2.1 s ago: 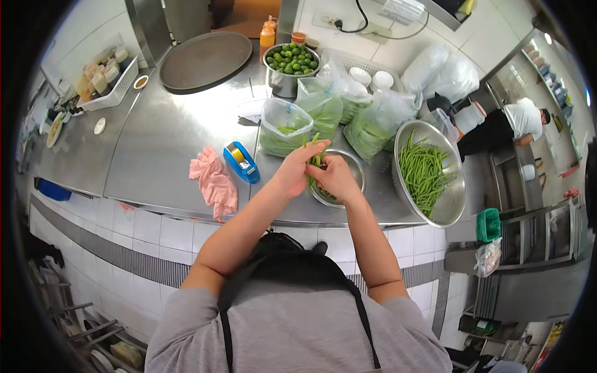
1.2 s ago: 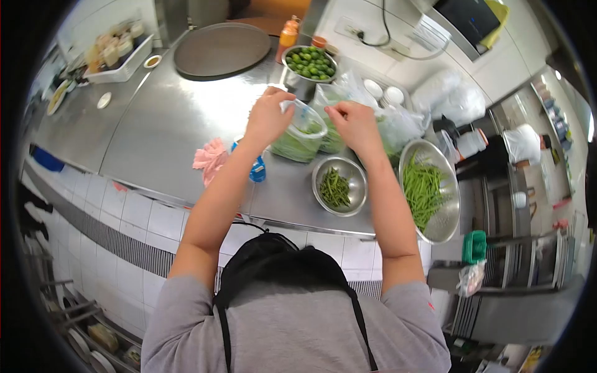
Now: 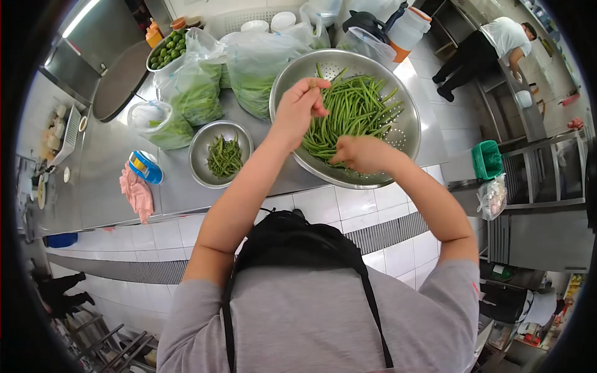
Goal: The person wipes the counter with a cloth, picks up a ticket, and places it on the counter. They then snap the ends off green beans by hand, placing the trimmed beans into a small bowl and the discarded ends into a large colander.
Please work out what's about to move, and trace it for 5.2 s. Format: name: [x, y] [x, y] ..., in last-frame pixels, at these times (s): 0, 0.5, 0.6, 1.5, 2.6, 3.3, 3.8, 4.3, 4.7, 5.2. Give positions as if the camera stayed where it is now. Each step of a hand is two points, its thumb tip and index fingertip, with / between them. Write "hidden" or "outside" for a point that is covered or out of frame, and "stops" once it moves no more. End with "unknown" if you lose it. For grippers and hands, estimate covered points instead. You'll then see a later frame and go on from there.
bunch of green beans: hidden [267, 103] [260, 109] [321, 106] [300, 102] [197, 149] [165, 157] [179, 158] [190, 159] [176, 157]
left hand: [320, 87]/[331, 87] [269, 87]/[283, 80] [261, 93]/[276, 85] [322, 80]/[328, 86] [296, 86]/[313, 92] [203, 144]/[209, 153] [161, 157]/[166, 164] [175, 160]/[180, 163] [182, 159]/[183, 164] [179, 150]/[189, 150]
right hand: [342, 162]/[335, 157] [301, 132]/[299, 128] [295, 135]/[293, 130] [341, 137]/[331, 130] [300, 79]/[295, 76] [216, 148]/[209, 141] [182, 157]/[174, 153] [193, 157]/[190, 148] [212, 155]/[213, 150] [205, 146]/[205, 141]

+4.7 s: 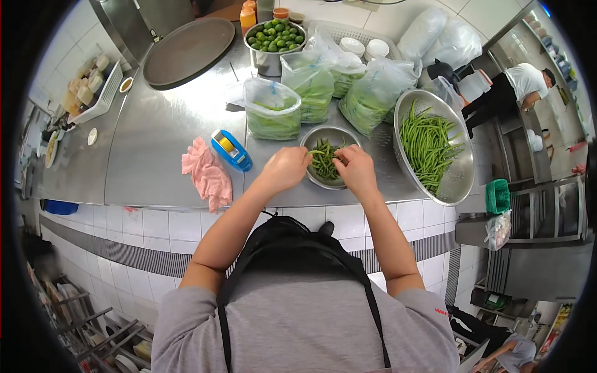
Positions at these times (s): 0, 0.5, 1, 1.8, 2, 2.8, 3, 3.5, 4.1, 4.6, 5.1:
bunch of green beans: [312, 155] [305, 150] [302, 147] [294, 138] [292, 139] [287, 138] [292, 137] [279, 140] [259, 68] hidden hidden
left hand: [310, 153]/[304, 159] [314, 144]/[321, 147] [307, 134]/[307, 129] [299, 126]/[295, 128] [300, 128]/[294, 131] [291, 126]/[285, 128] [296, 128]/[290, 129] [274, 127]/[281, 120] [245, 76]/[247, 68] [249, 93]/[251, 80] [348, 112]/[348, 100]
right hand: [336, 157]/[338, 153] [340, 147]/[341, 143] [323, 163]/[323, 161] [322, 144]/[322, 144] [329, 150]/[333, 147] [324, 157]/[323, 152] [322, 157]/[320, 151] [300, 153]/[297, 134] [255, 83]/[257, 80] [276, 103]/[282, 101] [441, 97]/[439, 101]

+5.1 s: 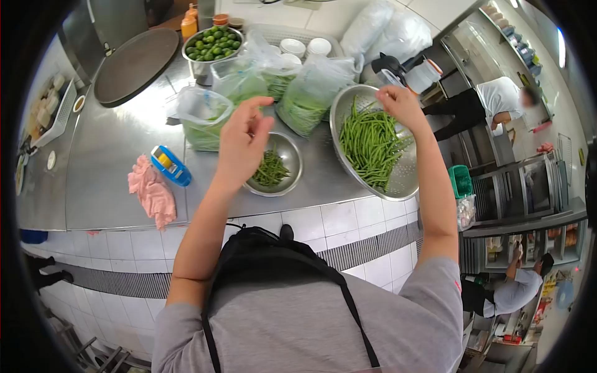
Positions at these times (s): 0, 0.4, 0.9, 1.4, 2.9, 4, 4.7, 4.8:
bunch of green beans: hidden hidden hidden hidden [341, 155] [278, 202] [310, 179] [320, 177]
left hand: [268, 117]/[268, 104] [367, 138]/[372, 133] [366, 144]/[363, 141] [377, 121]/[374, 117] [348, 147]/[346, 151] [278, 192]/[281, 191] [312, 176]/[313, 174] [322, 176]/[322, 174]
right hand: [379, 89]/[378, 94] [388, 151]/[367, 138] [382, 149]/[374, 139] [412, 136]/[411, 126] [395, 132]/[395, 132] [333, 122]/[329, 119] [367, 156]/[364, 151] [368, 157]/[366, 152]

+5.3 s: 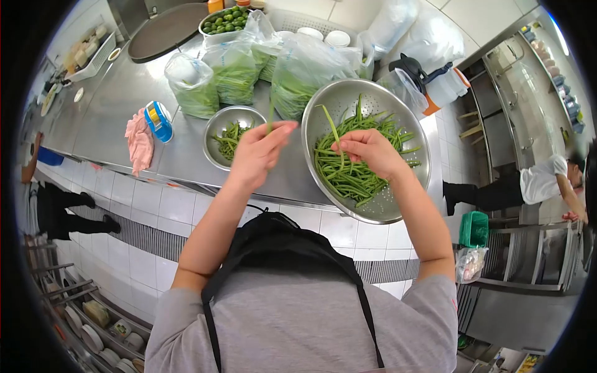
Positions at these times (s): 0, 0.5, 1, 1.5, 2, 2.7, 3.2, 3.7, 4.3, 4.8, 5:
bunch of green beans: [270, 126] [246, 116] [212, 112] [223, 98] [274, 125] [282, 130] [275, 132] [327, 122] [276, 134] stops
long pale green bean: [334, 133] [279, 149] [237, 139] [241, 145] stops
left hand: [287, 125]/[294, 124] [269, 114]/[271, 118] [234, 108]/[233, 110] [229, 94]/[239, 96] [286, 130]/[293, 135] [289, 135]/[298, 142] [282, 137]/[293, 142] [328, 119]/[339, 118] [289, 121]/[277, 143] [286, 126]/[274, 146] [286, 129]/[277, 150]
right hand: [341, 142]/[335, 146] [305, 141]/[298, 141] [288, 143]/[287, 140] [404, 141]/[405, 151] [380, 173]/[376, 167] [356, 167]/[355, 164] [327, 167]/[326, 160] [340, 120]/[335, 121] [334, 143]/[333, 138] [333, 153]/[331, 149] [323, 161]/[322, 158]

